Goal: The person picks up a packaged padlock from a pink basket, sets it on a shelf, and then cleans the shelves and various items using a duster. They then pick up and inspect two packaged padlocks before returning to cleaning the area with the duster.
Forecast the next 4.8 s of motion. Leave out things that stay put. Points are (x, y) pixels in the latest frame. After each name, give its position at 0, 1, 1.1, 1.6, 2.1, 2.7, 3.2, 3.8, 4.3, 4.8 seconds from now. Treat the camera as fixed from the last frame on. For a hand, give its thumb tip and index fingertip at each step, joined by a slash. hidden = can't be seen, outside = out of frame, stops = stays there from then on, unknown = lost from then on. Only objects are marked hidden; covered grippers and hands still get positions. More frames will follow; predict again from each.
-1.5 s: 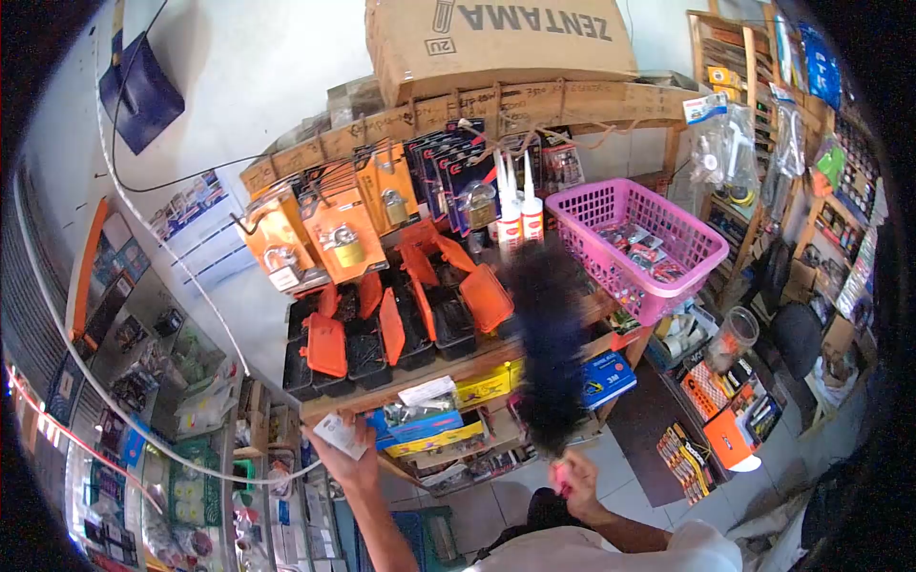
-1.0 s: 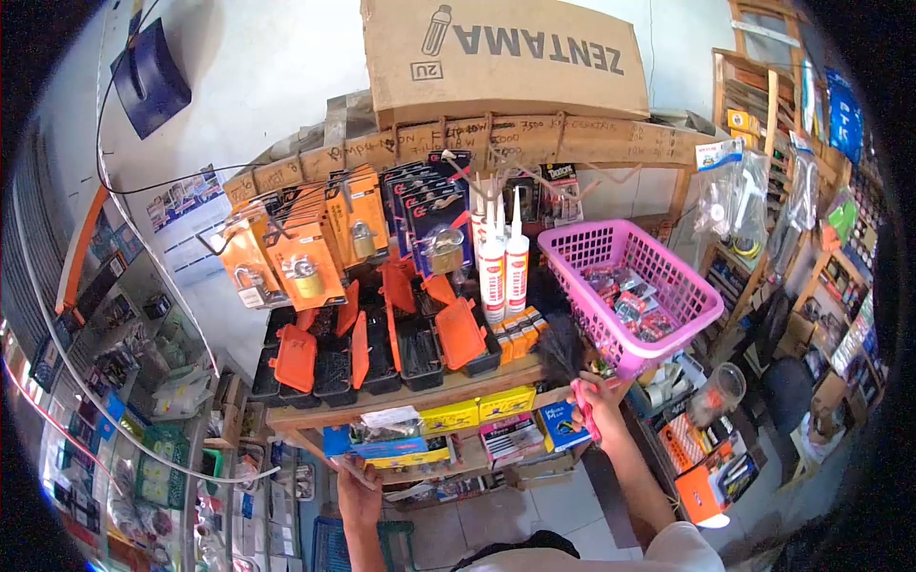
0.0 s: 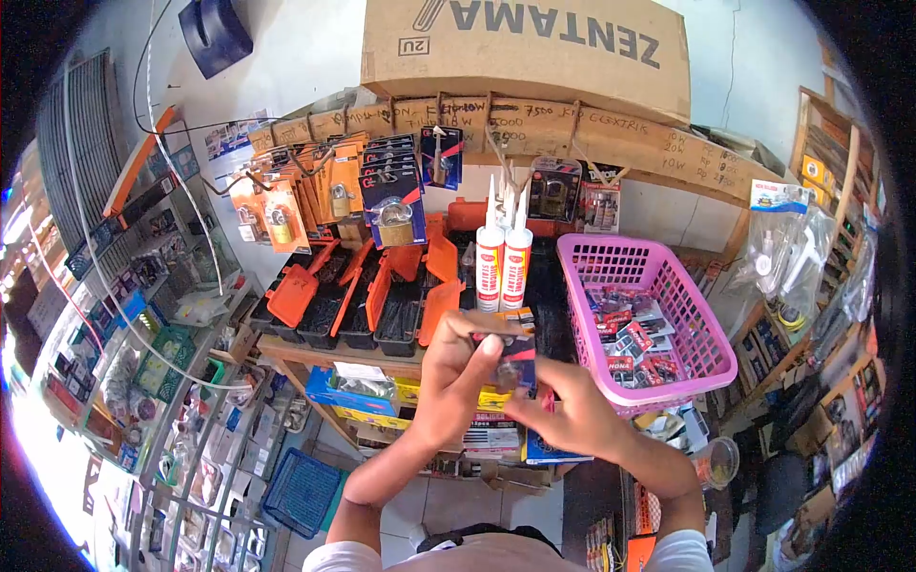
padlock in dark blue pack: (504, 365) (434, 203) (434, 216) (444, 166) stops
padlock in dark blue pack: hidden hidden hidden hidden hidden (580, 292) (577, 288) (624, 250) (603, 494) (524, 491)
left hand: (490, 340)/(486, 333) (354, 211)/(348, 173) (349, 214)/(345, 180) (350, 228)/(345, 193) (356, 223)/(361, 193) (421, 205)/(406, 174) (418, 256)/(388, 218) (498, 363)/(467, 325) (592, 488)/(616, 454) (478, 469)/(521, 472)
right hand: (507, 410)/(509, 371) (435, 207)/(422, 232) (433, 222)/(421, 248) (434, 172)/(435, 197) (550, 295)/(565, 296) (583, 299)/(599, 297) (569, 297)/(582, 284) (622, 257)/(632, 253) (612, 513)/(599, 490) (547, 493)/(544, 485)

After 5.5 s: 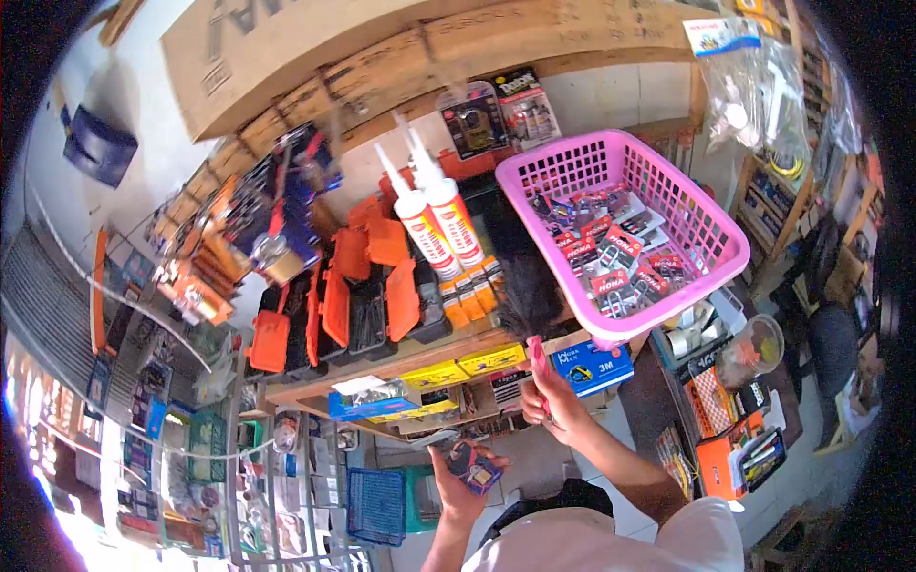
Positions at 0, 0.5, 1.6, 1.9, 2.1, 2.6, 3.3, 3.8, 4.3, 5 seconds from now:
black feather duster with pink handle: (525, 286) (471, 417) (377, 438) (367, 431) (371, 416) (398, 380) (374, 413) (543, 318) (522, 280) (520, 288)
padlock in dark blue pack: (474, 466) (372, 459) hidden hidden hidden (283, 394) (271, 417) (319, 401) (369, 388) (405, 398)
left hand: (428, 449)/(473, 446) (335, 446)/(364, 432) (248, 405)/(273, 383) (241, 398)/(265, 379) (241, 398)/(264, 369) (257, 392)/(277, 378) (247, 413)/(268, 380) (296, 391)/(313, 392) (350, 380)/(353, 374) (379, 375)/(377, 384)
right hand: (541, 367)/(518, 368) (506, 527)/(505, 509) (451, 519)/(455, 494) (448, 511)/(449, 483) (442, 503)/(443, 474) (457, 505)/(458, 474) (443, 508)/(446, 482) (527, 466)/(540, 439) (536, 353)/(536, 337) (451, 454)/(459, 410)

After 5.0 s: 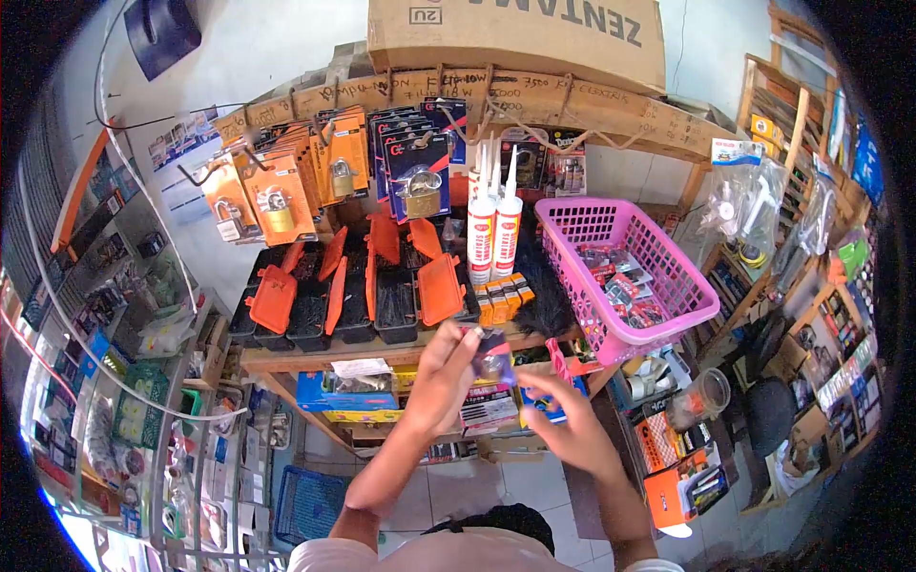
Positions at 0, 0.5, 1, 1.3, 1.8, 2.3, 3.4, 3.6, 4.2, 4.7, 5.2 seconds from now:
black feather duster with pink handle: (542, 303) (542, 303) (542, 303) (542, 303) (542, 303) (542, 303) (542, 303) (542, 303) (542, 303) (535, 303) (548, 327)
padlock in dark blue pack: (490, 359) (513, 153) (470, 176) (445, 136) stops
padlock in dark blue pack: hidden hidden hidden hidden hidden (580, 243) (643, 223) (654, 308) (443, 431) (482, 445) (476, 465)
left hand: (473, 332)/(468, 341) (437, 190)/(421, 143) (410, 177)/(397, 138) (400, 183)/(384, 138) (423, 165)/(401, 123) (495, 155)/(442, 119) (609, 294)/(598, 273) (662, 335)/(635, 290) (422, 423)/(430, 410) (458, 436)/(473, 431) (456, 449)/(468, 449)
right hand: (526, 415)/(529, 377) (522, 175)/(500, 197) (473, 180)/(460, 198) (451, 145)/(440, 175) (565, 266)/(584, 273) (586, 249)/(592, 237) (648, 249)/(650, 235) (671, 335)/(659, 301) (582, 410)/(557, 391) (558, 348)/(536, 355) (555, 391)/(533, 398)

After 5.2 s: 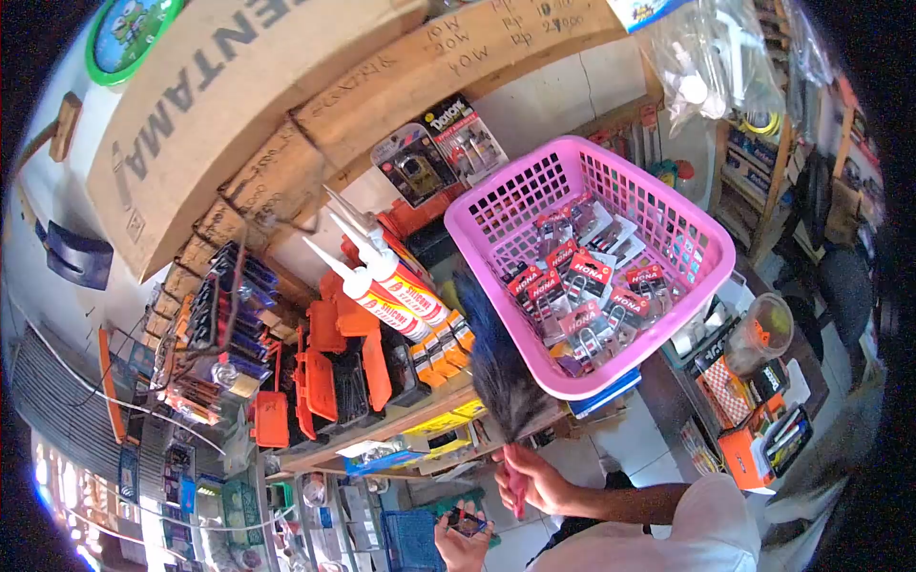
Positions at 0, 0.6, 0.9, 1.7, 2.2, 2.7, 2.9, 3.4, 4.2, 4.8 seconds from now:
black feather duster with pink handle: (499, 369) (453, 534) (431, 544) (407, 510) (413, 485) (411, 489) (406, 489) (388, 516) (409, 499) (498, 351)
padlock in dark blue pack: (467, 522) hidden hidden hidden (312, 489) (303, 495) (308, 496) (320, 497) (340, 499) (392, 519)
left hand: (443, 513)/(457, 509) (395, 510)/(416, 493) (362, 520)/(372, 501) (303, 501)/(315, 477) (305, 492)/(313, 472) (294, 501)/(302, 479) (296, 502)/(304, 481) (294, 520)/(295, 496) (312, 486)/(323, 465) (371, 506)/(385, 510)
right hand: (515, 451)/(495, 460) (517, 557)/(527, 557) (504, 554)/(515, 570) (486, 548)/(485, 538) (493, 545)/(496, 543) (491, 547)/(495, 546) (491, 545)/(495, 545) (472, 556)/(475, 548) (501, 545)/(498, 523) (525, 408)/(539, 381)

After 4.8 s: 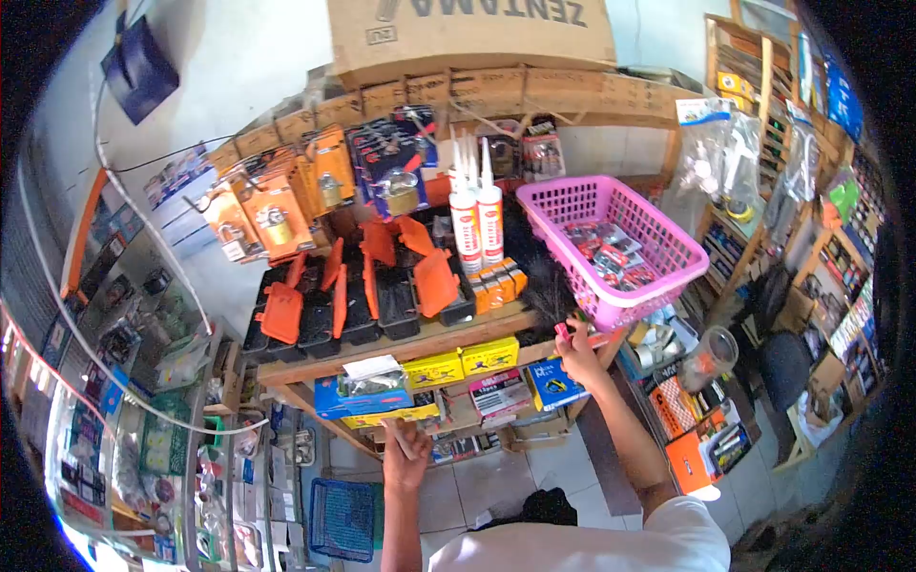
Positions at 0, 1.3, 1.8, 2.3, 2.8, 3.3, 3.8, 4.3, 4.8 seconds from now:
padlock in dark blue pack: (404, 440) (453, 150) (441, 167) (428, 166) (418, 140) stops
left hand: (385, 421)/(400, 427) (409, 170)/(376, 144) (381, 180)/(350, 154) (390, 179)/(357, 152) (379, 161)/(351, 149) (392, 164)/(361, 156) (386, 164)/(354, 158) (364, 174)/(333, 170) (359, 173)/(333, 168)
right hand: (557, 340)/(566, 324) (471, 159)/(457, 171) (451, 173)/(441, 183) (440, 173)/(433, 188) (463, 212)/(480, 224) (584, 236)/(577, 225) (593, 242)/(580, 237) (600, 229)/(591, 228) (591, 229)/(596, 225)

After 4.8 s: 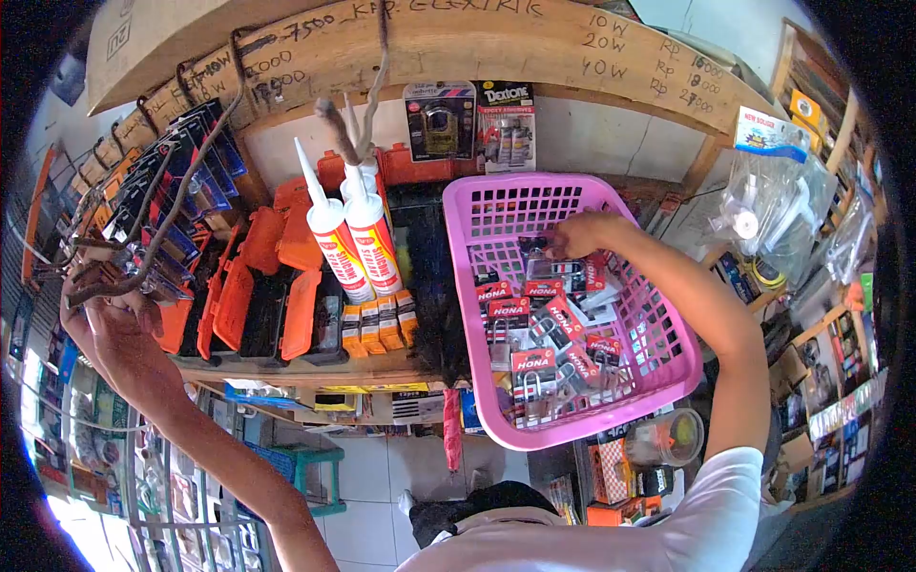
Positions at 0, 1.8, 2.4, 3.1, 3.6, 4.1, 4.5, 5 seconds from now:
padlock in dark blue pack: (537, 247) (659, 516) (550, 519) (500, 499) (473, 489) (482, 499) stops
padlock in red HONA pack: (555, 325) (555, 325) (555, 325) (542, 309) (559, 310) (585, 330) stops
padlock in red HONA pack: (507, 325) (507, 325) (507, 325) (507, 325) (507, 325) (501, 321) (555, 275) (532, 304)
left hand: (86, 290)/(80, 270) (513, 564)/(526, 516) (547, 550)/(544, 495) (518, 517)/(505, 471) (496, 504)/(482, 465) (504, 514)/(492, 473) (505, 510)/(491, 472) (503, 515)/(500, 473)
right hand: (551, 261)/(565, 250) (676, 544)/(642, 501) (631, 507)/(599, 472) (546, 342)/(529, 321) (589, 324)/(590, 309) (491, 311)/(500, 285) (551, 259)/(554, 244) (529, 282)/(536, 260)

